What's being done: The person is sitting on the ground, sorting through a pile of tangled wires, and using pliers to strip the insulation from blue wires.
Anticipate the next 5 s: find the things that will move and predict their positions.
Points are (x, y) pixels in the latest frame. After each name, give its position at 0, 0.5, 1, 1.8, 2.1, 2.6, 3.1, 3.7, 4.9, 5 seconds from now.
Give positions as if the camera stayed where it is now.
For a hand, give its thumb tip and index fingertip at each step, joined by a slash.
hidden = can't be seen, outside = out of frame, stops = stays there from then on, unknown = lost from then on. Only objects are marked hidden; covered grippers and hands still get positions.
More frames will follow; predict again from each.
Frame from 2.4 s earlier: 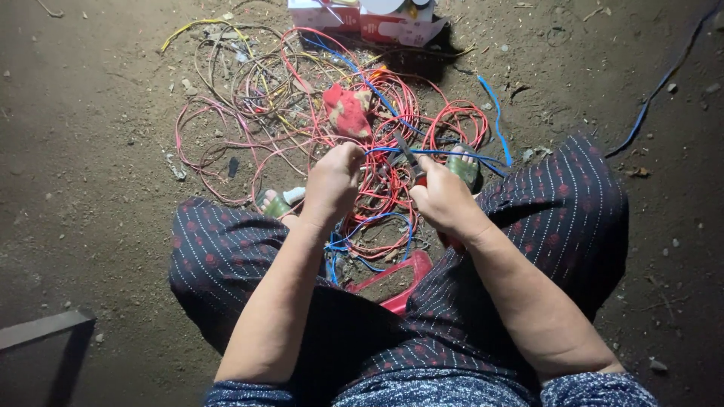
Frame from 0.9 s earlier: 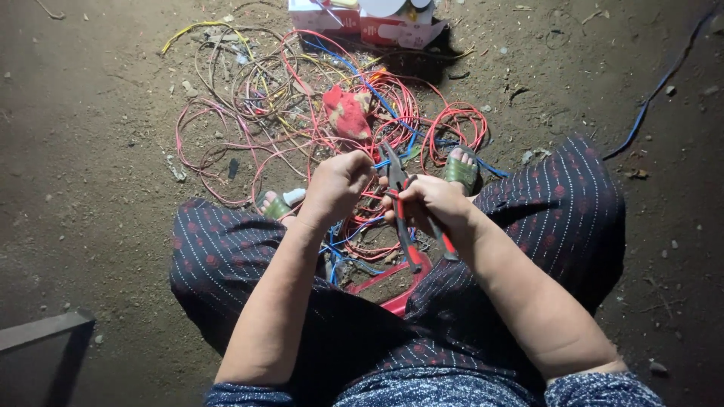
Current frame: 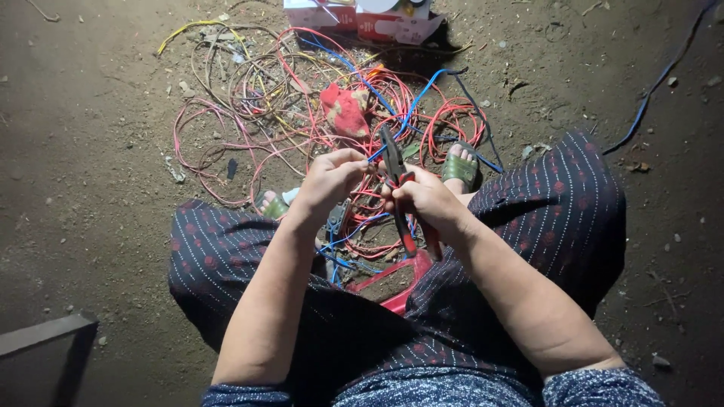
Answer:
red-handled pliers: (403, 187) (396, 185) (396, 184) (402, 186) (413, 178) (407, 173) (415, 179) (418, 180) (413, 183) (409, 186)
left hand: (361, 164)/(368, 167) (359, 167)/(366, 169) (368, 168)/(372, 171) (373, 168)/(377, 168) (358, 162)/(366, 165) (373, 172)/(374, 166) (369, 163)/(372, 166) (370, 172)/(378, 163) (372, 178)/(382, 171) (378, 175)/(387, 165)
right hand: (394, 191)/(385, 175) (391, 202)/(376, 179) (397, 198)/(394, 159) (398, 200)/(386, 178) (394, 188)/(391, 161) (405, 191)/(409, 147) (407, 179)/(403, 167) (403, 181)/(404, 175) (397, 184)/(397, 182) (399, 197)/(393, 186)

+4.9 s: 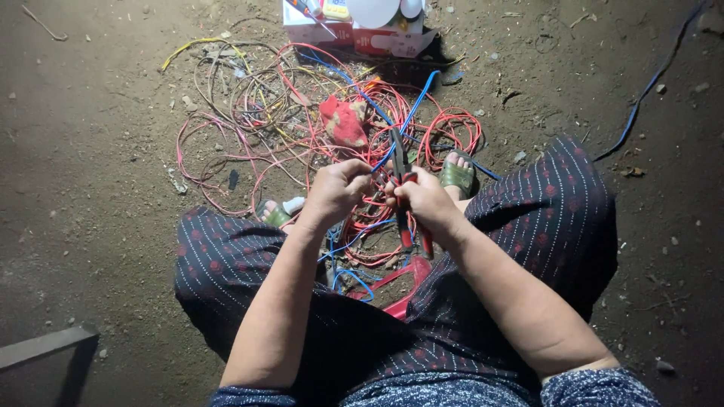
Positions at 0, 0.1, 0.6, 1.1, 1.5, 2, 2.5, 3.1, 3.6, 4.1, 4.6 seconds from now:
red-handled pliers: (406, 185) (403, 188) (407, 181) (413, 178) (408, 178) (412, 171) (395, 172) (402, 164) (390, 167) (395, 167) (412, 172)
left hand: (367, 181)/(377, 174) (373, 179)/(381, 169) (367, 176)/(376, 167) (369, 183)/(377, 174) (370, 181)/(376, 175) (367, 193)/(374, 184) (371, 176)/(382, 169) (370, 170)/(377, 166) (369, 173)/(376, 170) (364, 177)/(369, 176) (357, 166)/(367, 167)
right hand: (391, 186)/(392, 184) (393, 199)/(388, 189) (397, 183)/(401, 177) (401, 181)/(397, 172) (401, 189)/(391, 175) (401, 187)/(397, 169) (397, 190)/(399, 147) (402, 188)/(400, 144) (396, 192)/(393, 151) (400, 192)/(403, 146) (404, 183)/(395, 173)

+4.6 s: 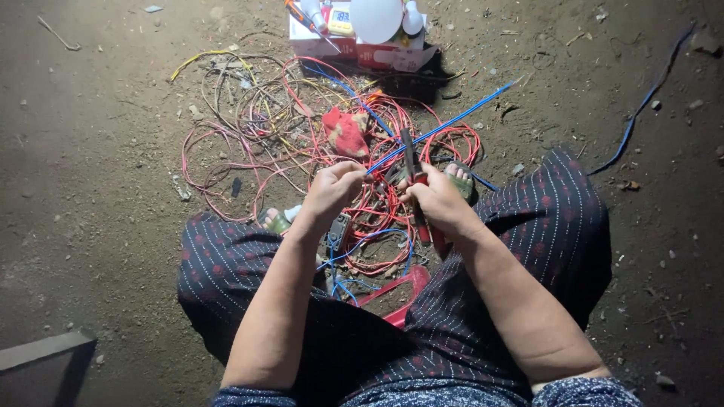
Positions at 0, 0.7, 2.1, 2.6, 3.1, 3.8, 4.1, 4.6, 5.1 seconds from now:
red-handled pliers: (415, 182) (428, 183) (433, 178) (410, 191) (403, 192) (395, 189) (392, 190) (400, 190) (408, 190)
blue two-core wire: (371, 171) (372, 175) (380, 169) (376, 159) (364, 159) (364, 161) (359, 161) stops
left hand: (363, 174)/(373, 176) (362, 181)/(367, 182) (369, 183)/(378, 177) (372, 171)/(374, 159) (359, 166)/(360, 159) (364, 168)/(359, 164) (356, 164)/(355, 162) stops
right hand: (408, 192)/(398, 183) (415, 190)/(415, 183) (424, 191)/(415, 176) (397, 208)/(389, 193) (398, 207)/(382, 187) (402, 210)/(382, 166) (396, 210)/(377, 168) (401, 207)/(383, 168) (405, 207)/(393, 172)

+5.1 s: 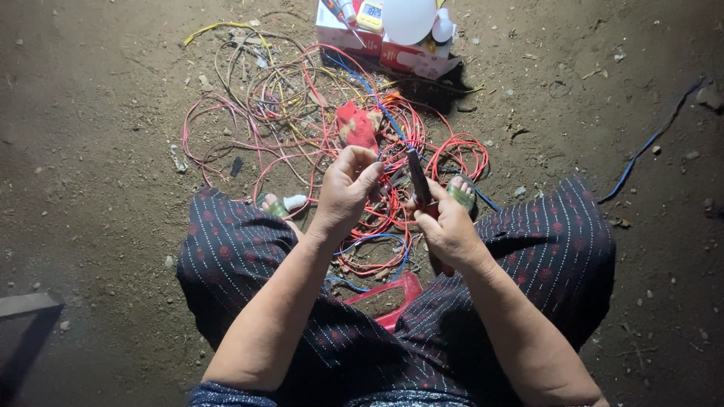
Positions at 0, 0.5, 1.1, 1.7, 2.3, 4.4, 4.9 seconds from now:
red-handled pliers: (424, 200) (424, 203) (432, 204) (434, 201) (440, 200) (476, 242) (419, 198)
blue two-core wire: (380, 161) (387, 163) (391, 170) (395, 173) (394, 174) hidden (397, 180)
left hand: (380, 165)/(376, 161) (386, 168)/(385, 165) (390, 175)/(388, 171) stops
right hand: (419, 217)/(412, 180) (414, 224)/(406, 186) (415, 218)/(408, 180) (413, 214)/(409, 168) (412, 215)/(410, 173) (411, 227)/(410, 184) (429, 216)/(426, 172)

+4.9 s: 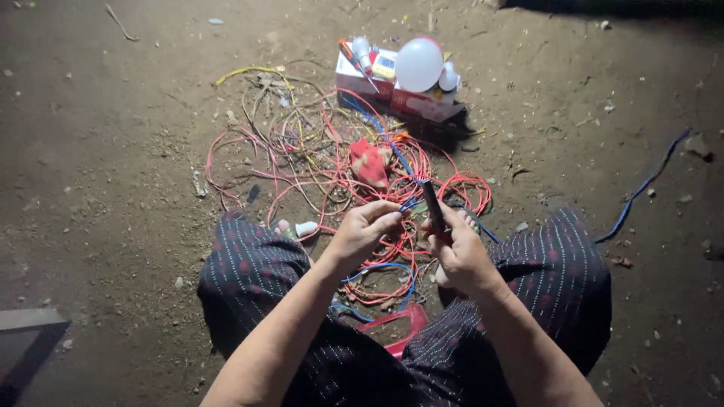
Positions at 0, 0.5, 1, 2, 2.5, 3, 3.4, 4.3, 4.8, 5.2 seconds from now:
red-handled pliers: (438, 224) (423, 218) (408, 215) (397, 199) (391, 191) (385, 192) stops
blue two-core wire: (404, 208) (384, 196) (374, 192) (234, 203) (306, 232) (228, 197) (207, 193) (212, 200) (215, 207) (219, 198)
scissors with pale green handles: hidden hidden hidden (352, 225) (352, 225) (352, 225) (352, 225) (348, 217) (345, 220) (359, 209)
left hand: (398, 218)/(405, 212) (383, 203)/(386, 194) (370, 197)/(373, 187) (238, 215)/(243, 201) (242, 217)/(255, 217) (227, 206)/(228, 188) (207, 201)/(207, 186) (215, 211)/(218, 194) (217, 215)/(222, 200) (218, 207)/(223, 191)
right hand: (432, 242)/(430, 201) (425, 242)/(417, 196) (412, 241)/(411, 194) (404, 207)/(408, 200) (395, 203)/(401, 192) (400, 196)/(398, 186) (378, 254)/(377, 252) (349, 235)/(348, 224) (341, 229)/(343, 222) (354, 215)/(358, 216)

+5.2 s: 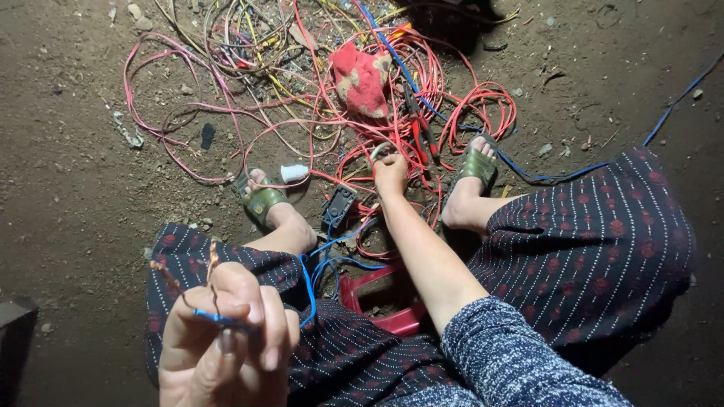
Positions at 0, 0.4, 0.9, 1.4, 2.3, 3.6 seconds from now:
blue two-core wire: (226, 321) (238, 312) (267, 312) (320, 277) (389, 223) (384, 191)
scissors with pale green handles: (384, 156) (383, 166) (395, 192) (450, 270) (471, 237) (444, 238)
left hand: (228, 337)/(231, 308) (237, 327)/(235, 299) (268, 324)/(273, 297) (319, 280)/(323, 265) (392, 232)/(387, 212) (390, 199)/(383, 191)
right hand: (377, 164)/(383, 165) (374, 176)/(371, 175) (422, 169)/(405, 171) (444, 297)/(448, 266) (449, 281)/(495, 223) (442, 276)/(465, 228)

